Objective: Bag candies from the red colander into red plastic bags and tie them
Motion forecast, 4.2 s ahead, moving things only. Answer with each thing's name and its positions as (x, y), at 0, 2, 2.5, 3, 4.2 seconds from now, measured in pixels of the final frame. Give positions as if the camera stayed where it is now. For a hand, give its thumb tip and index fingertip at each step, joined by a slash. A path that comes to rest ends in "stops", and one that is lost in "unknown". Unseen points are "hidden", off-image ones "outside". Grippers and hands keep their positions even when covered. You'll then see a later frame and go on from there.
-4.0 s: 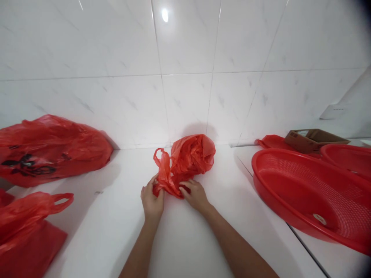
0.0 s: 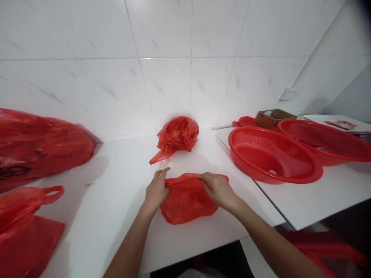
red plastic bag: (188, 198) (182, 181) (182, 181) (183, 182) (209, 227)
dark red candy packets: hidden hidden (249, 165) hidden (233, 165)
right hand: (205, 182)/(195, 179) (224, 188)/(219, 179) (253, 178)/(248, 165) unknown

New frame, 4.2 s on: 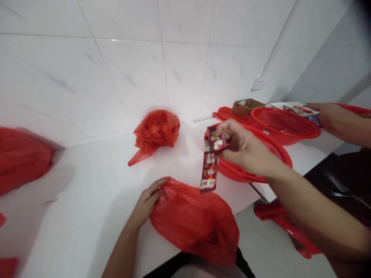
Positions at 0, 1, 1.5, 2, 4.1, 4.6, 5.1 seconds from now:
red plastic bag: (195, 221) (188, 199) (187, 198) (189, 200) (188, 199) stops
red plastic colander: (255, 158) (255, 158) (255, 158) (246, 157) hidden (222, 145) (222, 145)
dark red candy packets: (212, 157) (183, 193) stops
small red wrapped candies: hidden hidden hidden (233, 151) (178, 190) stops
small dark red and white candy: hidden hidden hidden hidden hidden (206, 144) (188, 196)
left hand: (162, 190)/(168, 182) (162, 193)/(161, 172) (162, 192)/(161, 172) (162, 192)/(160, 172) (164, 191)/(161, 170) (163, 191)/(160, 170) (158, 191)/(152, 175)

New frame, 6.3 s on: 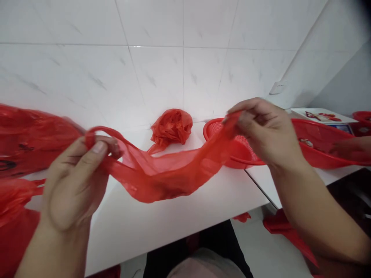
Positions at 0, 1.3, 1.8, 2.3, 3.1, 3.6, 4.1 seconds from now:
red plastic bag: (167, 176) (164, 175) (171, 185) (160, 186) (170, 177) (173, 177) (174, 178)
left hand: (107, 144)/(110, 144) (156, 172)/(167, 172) (158, 171)/(168, 163) (135, 181)/(140, 187) (149, 173)/(149, 179) (163, 167)/(165, 167) (165, 171)/(166, 170)
right hand: (231, 118)/(225, 117) (171, 153)/(161, 150) (172, 169)/(169, 172) (192, 154)/(192, 153) (186, 167)/(184, 168) (178, 167)/(178, 165) (180, 170)/(178, 168)

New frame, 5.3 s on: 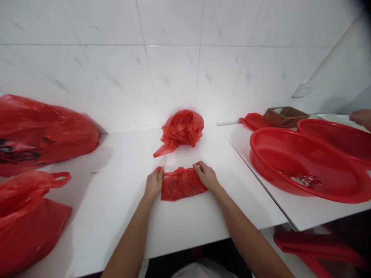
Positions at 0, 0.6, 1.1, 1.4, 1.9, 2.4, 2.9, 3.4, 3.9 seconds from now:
red plastic bag: (183, 184) (186, 184) (140, 166) (134, 161) stops
red bag stuffed with plastic bags: (183, 129) (183, 129) (183, 129) (183, 129) (185, 123) (194, 137) stops
red plastic bag: hidden hidden hidden hidden (175, 110) (178, 154) (175, 203) (201, 193) (187, 208)
left hand: (163, 167)/(164, 178) (176, 170)/(174, 164) (132, 163)/(134, 160) (163, 145)/(166, 139) (165, 109)/(165, 114) (164, 148)/(165, 151) (165, 193)/(166, 186) (146, 188)/(148, 183) (180, 180)/(181, 188)
right hand: (195, 165)/(194, 168) (193, 168)/(193, 172) (196, 164)/(196, 168) (196, 164)/(196, 168) (195, 165)/(195, 169) (198, 163)/(194, 165) (190, 194)/(185, 187) (236, 168)/(235, 166) (199, 198)/(200, 171)

